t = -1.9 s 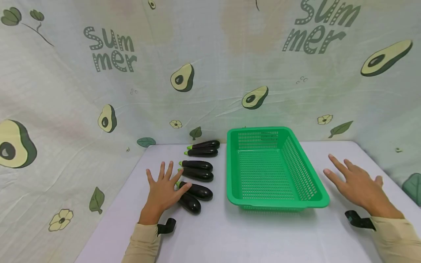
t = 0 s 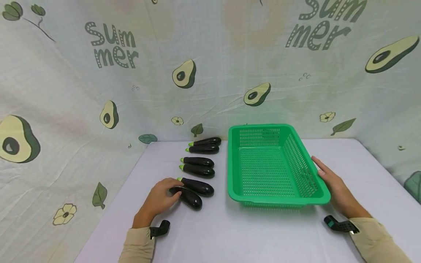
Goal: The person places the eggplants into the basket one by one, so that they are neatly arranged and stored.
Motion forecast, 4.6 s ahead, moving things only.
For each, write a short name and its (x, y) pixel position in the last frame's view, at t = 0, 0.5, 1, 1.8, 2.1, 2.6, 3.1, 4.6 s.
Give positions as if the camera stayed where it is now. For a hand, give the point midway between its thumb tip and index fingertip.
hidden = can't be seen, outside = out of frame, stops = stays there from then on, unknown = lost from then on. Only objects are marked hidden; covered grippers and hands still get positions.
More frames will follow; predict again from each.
dark purple eggplant: (188, 197) (189, 196) (189, 195) (190, 195) (191, 195) (192, 191) (193, 187) (197, 166)
left hand: (182, 192) (182, 195) (185, 196) (187, 196) (189, 198) (191, 196) (191, 192) (196, 167)

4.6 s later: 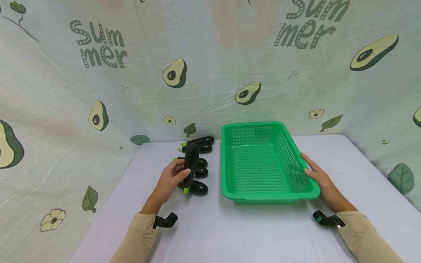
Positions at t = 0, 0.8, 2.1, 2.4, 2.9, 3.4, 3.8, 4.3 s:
dark purple eggplant: (190, 166) (203, 153) (226, 141) (229, 141) (233, 139) (239, 138) (241, 136) (245, 133)
left hand: (189, 167) (202, 155) (226, 140) (229, 140) (234, 138) (239, 138) (241, 135) (246, 132)

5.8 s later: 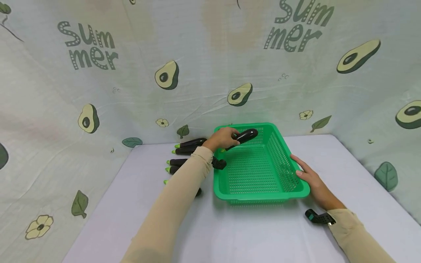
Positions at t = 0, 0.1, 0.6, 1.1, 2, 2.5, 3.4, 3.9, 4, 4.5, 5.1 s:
dark purple eggplant: (241, 138) (241, 138) (244, 137) (245, 137) (251, 137) (249, 162) stops
left hand: (243, 139) (243, 139) (245, 138) (246, 139) (249, 139) (249, 140) (237, 136) (222, 147) (217, 150) (203, 166) (193, 173)

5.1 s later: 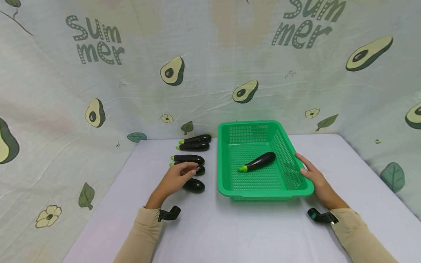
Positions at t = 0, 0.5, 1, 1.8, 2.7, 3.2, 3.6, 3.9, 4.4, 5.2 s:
dark purple eggplant: (191, 184) (191, 184) (191, 184) (188, 183) (188, 182) (188, 183) (190, 181) (190, 177) stops
left hand: (197, 170) (189, 170) (184, 173) (185, 181) (187, 184) (188, 185) (189, 184) (189, 181) (189, 178) (188, 177)

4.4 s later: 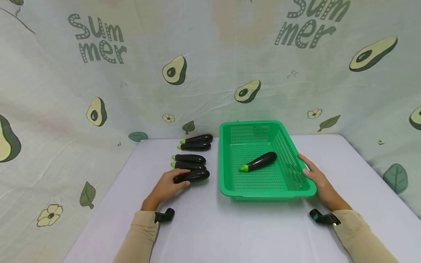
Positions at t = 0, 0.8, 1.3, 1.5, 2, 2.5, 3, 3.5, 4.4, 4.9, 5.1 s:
dark purple eggplant: (192, 176) (192, 175) (193, 173) (195, 171) (201, 168) (197, 159) (200, 151) (205, 147) (220, 141) (230, 135) (233, 132)
left hand: (190, 178) (190, 176) (191, 175) (194, 174) (199, 170) (195, 161) (198, 153) (204, 149) (219, 141) (229, 133) (232, 130)

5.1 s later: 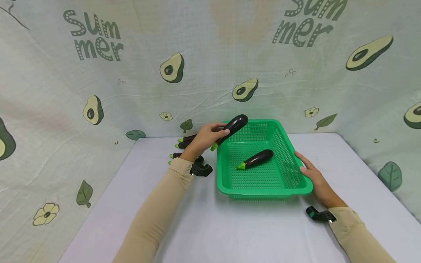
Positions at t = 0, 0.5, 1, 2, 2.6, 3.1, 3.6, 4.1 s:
dark purple eggplant: (230, 130) (237, 125) (242, 126) (246, 127) (249, 130) (250, 135) stops
left hand: (230, 128) (236, 123) (243, 124) (246, 126) (250, 129) (252, 133) stops

